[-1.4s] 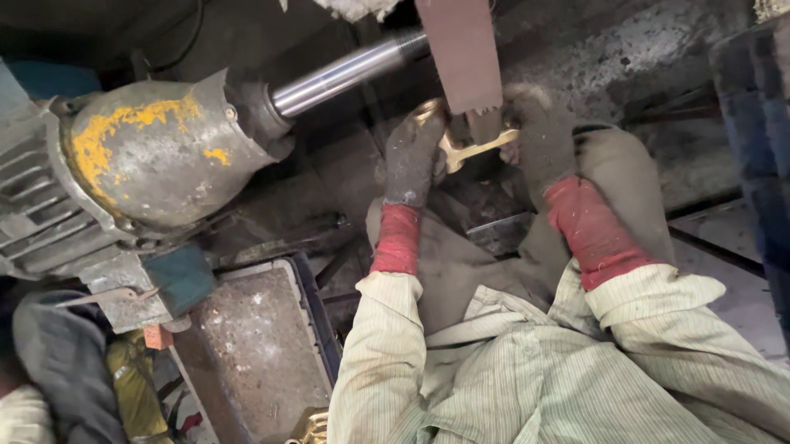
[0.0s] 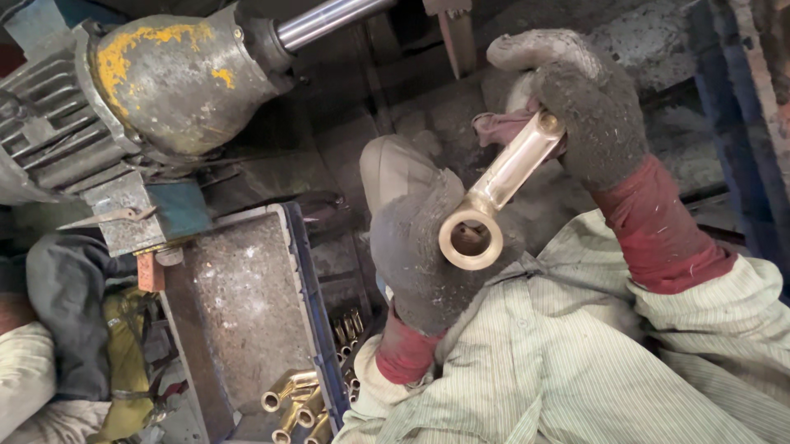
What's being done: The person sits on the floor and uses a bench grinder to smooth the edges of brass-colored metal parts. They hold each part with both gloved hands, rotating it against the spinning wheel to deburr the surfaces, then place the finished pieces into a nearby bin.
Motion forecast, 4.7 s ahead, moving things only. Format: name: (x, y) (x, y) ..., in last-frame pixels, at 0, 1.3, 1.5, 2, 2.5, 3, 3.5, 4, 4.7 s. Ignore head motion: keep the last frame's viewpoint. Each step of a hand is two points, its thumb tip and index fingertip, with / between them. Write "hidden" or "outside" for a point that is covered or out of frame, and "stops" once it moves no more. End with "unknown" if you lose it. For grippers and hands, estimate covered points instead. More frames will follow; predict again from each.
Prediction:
brass lever handle with round socket: (500, 185) (469, 181) (470, 160) (454, 99) (451, 99) (445, 98) (446, 101) (457, 97) (439, 102)
left hand: (512, 231)/(465, 188) (468, 195)/(431, 171) (455, 168)/(430, 133) (431, 69)/(432, 68) (428, 73)/(428, 70) (424, 67)/(423, 65) (423, 63)/(423, 58) (435, 57)/(440, 68) (420, 68)/(417, 66)
right hand: (509, 100)/(509, 76) (510, 108)/(508, 76) (540, 98)/(521, 78) (508, 37)/(506, 19) (507, 59)/(500, 38) (506, 58)/(497, 41) (504, 53)/(493, 40) (510, 47)/(497, 35) (498, 49)/(489, 37)

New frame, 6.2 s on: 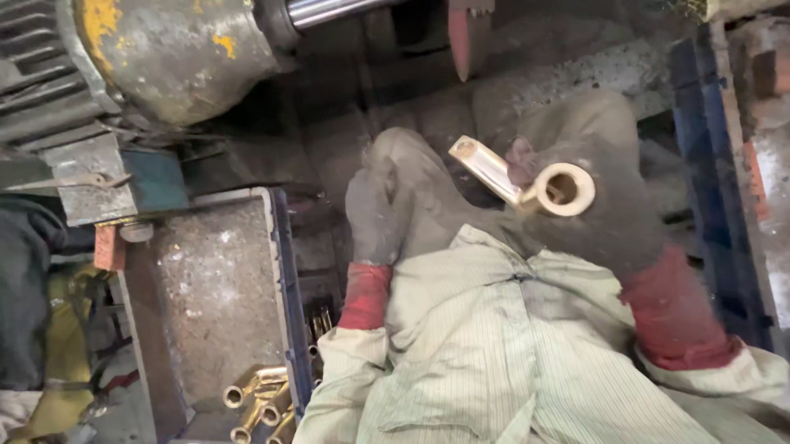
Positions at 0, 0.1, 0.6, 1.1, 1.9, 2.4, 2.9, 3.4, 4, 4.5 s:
brass lever handle with round socket: (518, 191) (526, 202) (505, 95) (504, 88) (482, 94) (514, 88) (517, 88) (523, 91) (498, 97) (481, 99)
left hand: (413, 180)/(393, 156) (396, 161)/(391, 144) (427, 86)/(433, 88) (440, 94)/(443, 91) (414, 94)/(424, 95) (440, 90)/(452, 93) (444, 90)/(457, 89) (443, 95)/(454, 100) (427, 103)/(439, 105) (416, 101)/(428, 104)
right hand: (529, 200)/(534, 174) (553, 169)/(540, 163) (523, 47)/(515, 35) (519, 28)/(520, 18) (485, 21)/(485, 29) (523, 27)/(521, 29) (516, 20)/(519, 25) (539, 27)/(532, 30) (509, 33)/(503, 43) (496, 32)/(487, 38)

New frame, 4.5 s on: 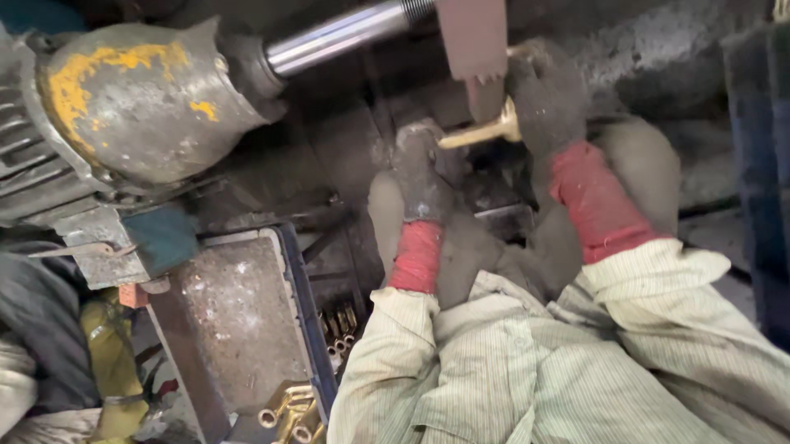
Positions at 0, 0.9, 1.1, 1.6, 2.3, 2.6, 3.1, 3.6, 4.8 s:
brass lever handle with round socket: (496, 127) (579, 285) (584, 292) (582, 306) (580, 297) (573, 301) (530, 119) (521, 119) (593, 286)
left hand: (422, 130)/(436, 130) (473, 180)/(498, 164) (478, 186)/(504, 166) (488, 193)/(517, 178) (417, 205)/(394, 178) (463, 224)/(480, 202) (451, 101)/(470, 101) (437, 99)/(450, 91) (479, 216)/(489, 187)
right hand: (512, 52)/(501, 56) (555, 334)/(607, 271) (573, 342)/(636, 289) (560, 351)/(631, 306) (611, 339)/(631, 290) (563, 320)/(584, 277) (534, 59)/(546, 48) (521, 55)/(537, 38) (606, 290)/(636, 259)

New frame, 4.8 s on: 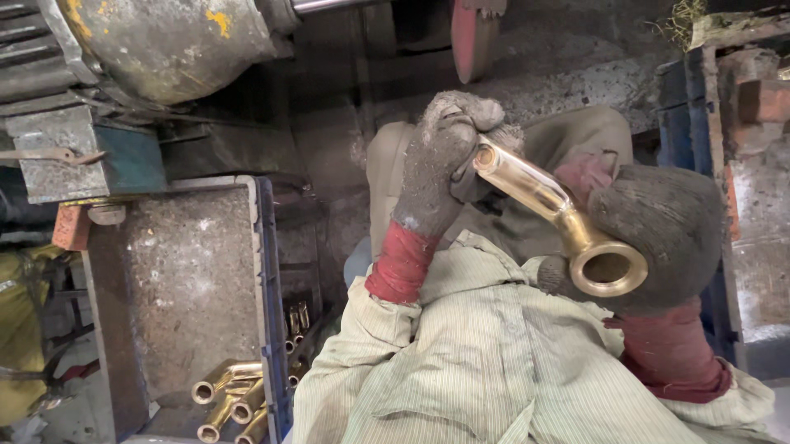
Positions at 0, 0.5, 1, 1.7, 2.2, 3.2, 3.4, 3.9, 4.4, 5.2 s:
brass lever handle with round socket: (562, 210) (537, 123) (509, 89) (507, 87) (561, 197) (496, 98) (497, 98) (499, 98) (567, 193) (569, 203)
left hand: (469, 137)/(479, 116) (447, 98)/(459, 95) (435, 78)/(452, 97) (438, 85)/(447, 88) (446, 149)/(455, 125) (433, 75)/(441, 83) (430, 72)/(439, 76) (433, 71)/(438, 72) (457, 143)/(466, 121) (468, 151)/(477, 122)
right hand: (571, 224)/(598, 185) (537, 81)/(553, 79) (502, 35)/(514, 29) (496, 48)/(509, 31) (552, 228)/(590, 158) (508, 37)/(510, 39) (508, 36)/(511, 37) (509, 38)/(511, 38) (582, 200)/(608, 144) (589, 219)/(619, 182)

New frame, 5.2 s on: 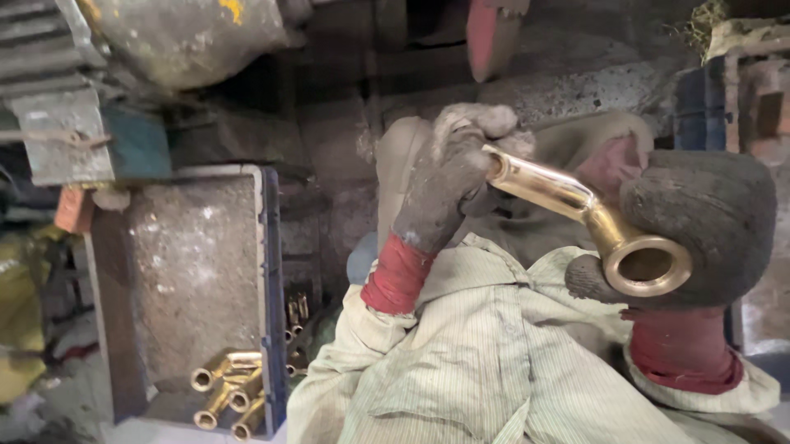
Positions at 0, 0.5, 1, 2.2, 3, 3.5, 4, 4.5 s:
brass lever handle with round socket: (588, 210) (564, 228) (552, 226) (562, 212) (505, 201) (540, 224) (536, 238) (538, 255)
orange-brown polishing compound block: (773, 116) (773, 116) (773, 116) (773, 116) (773, 116) (695, 149) (586, 195) (560, 220)
left hand: (487, 151)/(497, 122) (495, 136)/(515, 119) (474, 162)/(494, 145) (482, 176)/(487, 148) (460, 143)/(485, 139) (493, 140)/(518, 138) (499, 152)/(519, 150) (511, 170)/(528, 162)
right hand: (607, 227)/(641, 190) (554, 272)/(599, 220) (544, 237)/(564, 193) (564, 217)/(544, 186) (611, 198)/(602, 191) (724, 89)/(750, 90) (548, 227)/(557, 161) (591, 226)/(544, 182)

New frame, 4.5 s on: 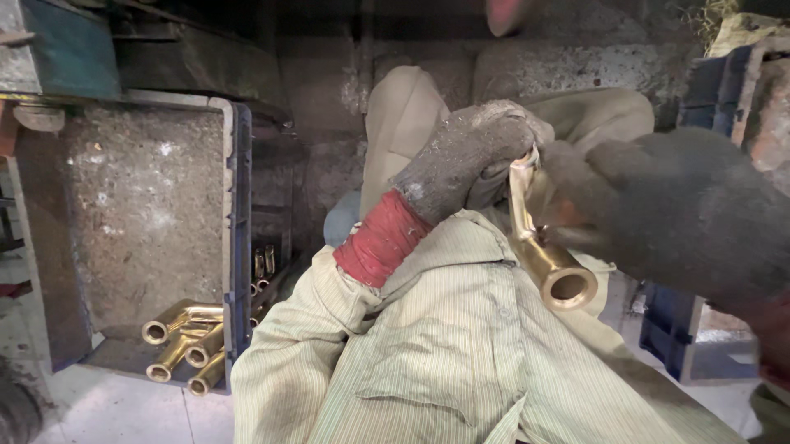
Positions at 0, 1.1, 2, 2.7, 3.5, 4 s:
brass lever handle with round socket: (531, 239) (526, 231) (481, 187) (274, 222) (198, 280) (154, 344)
orange-brown polishing compound block: (558, 205) (585, 167) hidden hidden hidden hidden
left hand: (518, 144)/(537, 138) (510, 133)/(528, 135) (419, 118)/(452, 116) (210, 234)/(213, 214) (115, 418)/(119, 398) (167, 358)/(160, 357)
right hand: (589, 214)/(549, 161) (571, 187)/(607, 131) (666, 180)/(720, 135) (312, 220)/(302, 176) (189, 289)/(214, 251) (176, 318)/(175, 300)

